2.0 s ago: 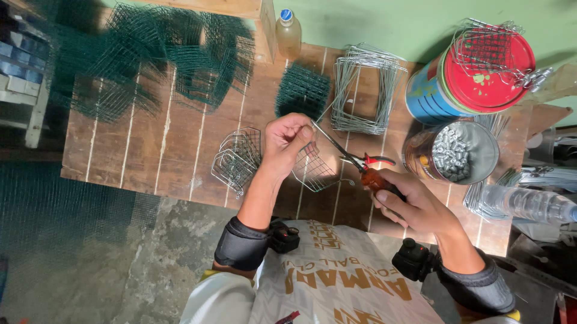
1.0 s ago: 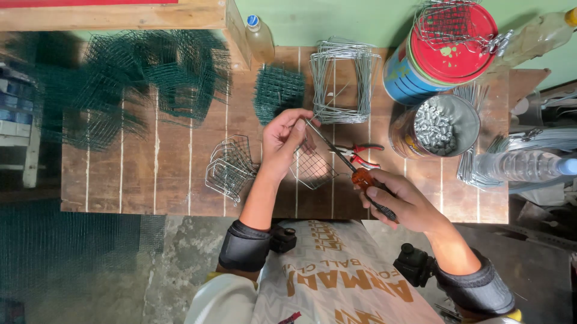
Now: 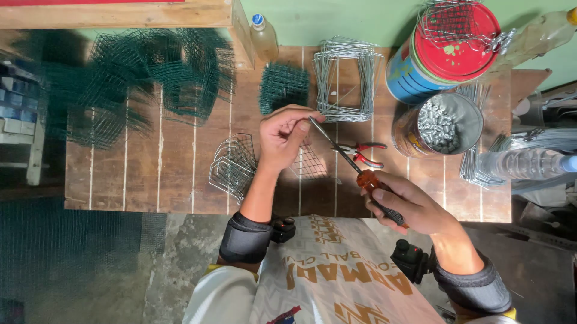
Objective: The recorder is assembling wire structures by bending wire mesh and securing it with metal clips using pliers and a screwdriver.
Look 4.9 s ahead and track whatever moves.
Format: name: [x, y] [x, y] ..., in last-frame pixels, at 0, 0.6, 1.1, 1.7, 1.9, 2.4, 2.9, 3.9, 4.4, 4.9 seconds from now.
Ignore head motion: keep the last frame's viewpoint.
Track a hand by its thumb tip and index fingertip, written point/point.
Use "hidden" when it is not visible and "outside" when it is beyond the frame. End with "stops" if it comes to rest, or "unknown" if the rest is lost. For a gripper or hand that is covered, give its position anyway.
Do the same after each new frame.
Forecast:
orange-handled screwdriver: [362, 175] [364, 170] [364, 164] [360, 156] [361, 157] [361, 155] [359, 152] [356, 142] stops
wire-framed mesh panel: [307, 158] [309, 157] [301, 162] [309, 146] [308, 146] [301, 149] [299, 151] [295, 165] [294, 168] [288, 169]
left hand: [307, 121]/[316, 115] [304, 127]/[309, 108] [291, 120]/[301, 108] [294, 121]/[297, 111] [293, 126]/[295, 114] [290, 130]/[296, 111] [287, 126]/[290, 121] [293, 115]/[298, 118] stops
right hand: [375, 195]/[363, 197] [381, 188]/[364, 183] [380, 182]/[364, 174] [375, 175]/[360, 168] [375, 177]/[362, 169] [376, 175]/[364, 167] [371, 173]/[361, 159] [376, 157]/[373, 134] [368, 155]/[375, 126] [388, 164]/[376, 131]

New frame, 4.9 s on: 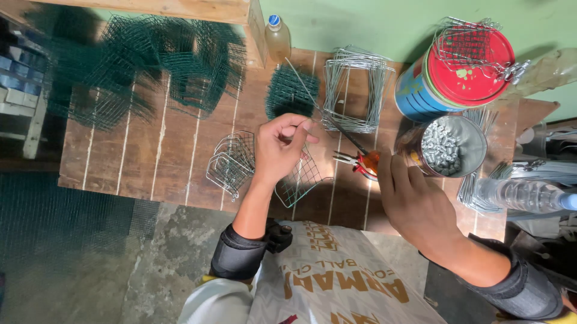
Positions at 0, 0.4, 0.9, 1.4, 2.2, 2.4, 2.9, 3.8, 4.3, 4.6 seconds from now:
orange-handled screwdriver: [370, 157] [371, 157] [362, 160] [358, 163] [368, 164] [369, 164] [365, 165] [359, 164] stops
left hand: [308, 123]/[313, 124] [305, 126]/[308, 129] [308, 124]/[302, 126] [307, 125]/[301, 127] [301, 124]/[298, 124] [300, 129]/[297, 129] [295, 125]/[290, 108] stops
right hand: [398, 186]/[391, 152] [396, 177]/[390, 148] [383, 177]/[383, 151] [365, 189]/[375, 158] [388, 180]/[378, 188] [390, 178]/[379, 188] [384, 179]/[367, 180] [378, 175]/[358, 175] stops

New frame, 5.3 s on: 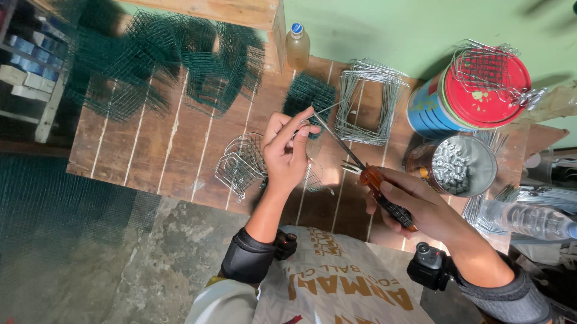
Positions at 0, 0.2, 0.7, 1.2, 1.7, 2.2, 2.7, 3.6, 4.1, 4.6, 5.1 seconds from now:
orange-handled screwdriver: [367, 173] [366, 169] [369, 164] [377, 162] [400, 143] [363, 139] [354, 145] [355, 145] [371, 138] [367, 148] [380, 150]
wire-framed mesh panel: [310, 176] [310, 177] [295, 187] [282, 189] [277, 187] [287, 185] [289, 173] [295, 177] [294, 180] [294, 179] [293, 187]
left hand: [306, 126]/[310, 110] [303, 126]/[307, 109] [303, 138]/[317, 112] [304, 134]/[309, 117] [320, 145]/[328, 115] [330, 153]/[332, 155] [322, 152]/[329, 158] [330, 151]/[334, 156] [336, 144]/[339, 151] [340, 152]/[335, 154] [340, 164]/[334, 161]
right hand: [384, 185]/[363, 182] [378, 184]/[364, 187] [400, 187]/[382, 148] [388, 183]/[396, 154] [371, 166]/[384, 149] [353, 155]/[360, 137] [348, 161]/[355, 149] [352, 154]/[364, 144] [357, 149]/[367, 144] [355, 157]/[370, 150] [353, 163]/[370, 157]

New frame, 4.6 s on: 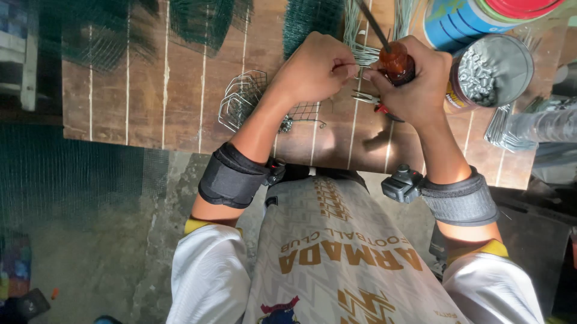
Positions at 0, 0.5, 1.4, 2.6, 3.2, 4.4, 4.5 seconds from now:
orange-handled screwdriver: [389, 52] [410, 47] [473, 3] [366, 122] [382, 115] stops
wire-framed mesh panel: [302, 110] [302, 118] [325, 97] [330, 79] [365, 94] [367, 85] [367, 85]
left hand: [353, 70]/[347, 73] [355, 81]/[348, 79] [393, 50]/[384, 45] [338, 39]/[343, 32] [407, 74]/[417, 71] [392, 60]/[400, 52] [391, 61]/[399, 52]
right hand: [371, 74]/[390, 61] [371, 79]/[392, 68] [392, 49]/[431, 28] [380, 133]/[374, 113] [423, 69]/[429, 60] [475, 98]/[474, 79] [475, 93]/[475, 70]

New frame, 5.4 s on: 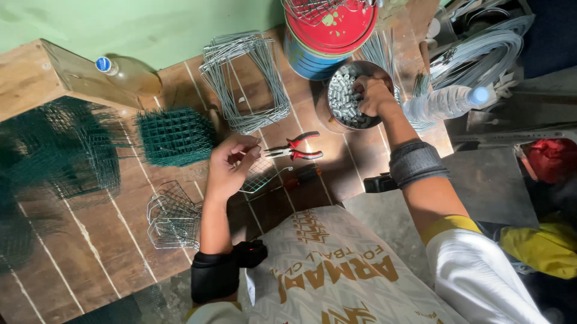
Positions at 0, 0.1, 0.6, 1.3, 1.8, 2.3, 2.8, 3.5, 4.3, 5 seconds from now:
wire-framed mesh panel: [257, 174] [258, 170] [257, 161] [258, 161] [260, 161] [269, 168] [283, 182] [280, 193] [280, 178] hidden
small metal coil spring with wire tail: hidden hidden hidden [350, 94] [352, 94] [358, 80] [354, 100] [339, 108] [299, 114] [300, 141]
left hand: [257, 151]/[256, 145] [255, 149]/[253, 141] [252, 141]/[250, 134] [254, 141]/[252, 132] [256, 142]/[254, 134] [271, 144]/[270, 138] [296, 141]/[294, 135] [296, 153]/[291, 150] [301, 159]/[299, 155] [285, 164]/[306, 160]
right hand: [360, 105]/[355, 87] [362, 104]/[357, 88] [360, 105]/[355, 86] [351, 104]/[352, 92] [355, 100]/[351, 91] [354, 88]/[358, 76] [350, 109]/[359, 96] [336, 117]/[344, 105] [329, 121]/[335, 115] [309, 136]/[310, 125]

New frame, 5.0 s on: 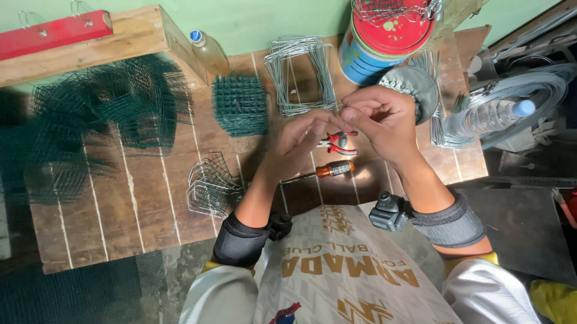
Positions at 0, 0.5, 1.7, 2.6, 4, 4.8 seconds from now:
orange-handled screwdriver: [319, 172] [319, 172] [353, 155] [378, 141] [371, 149] [388, 156]
wire-framed mesh panel: hidden hidden hidden [224, 78] [226, 82] [242, 84]
small metal coil spring with wire tail: [339, 112] [325, 157] [260, 138] hidden hidden hidden
left hand: [324, 125]/[343, 126] [330, 139]/[340, 132] [250, 113]/[254, 97] [271, 131]/[279, 122] [272, 136]/[282, 140] [297, 149]/[305, 145]
right hand: [346, 112]/[349, 102] [342, 118]/[333, 116] [368, 168]/[361, 153] [405, 155]/[390, 133] [406, 165]/[385, 159] [410, 165]/[408, 174]

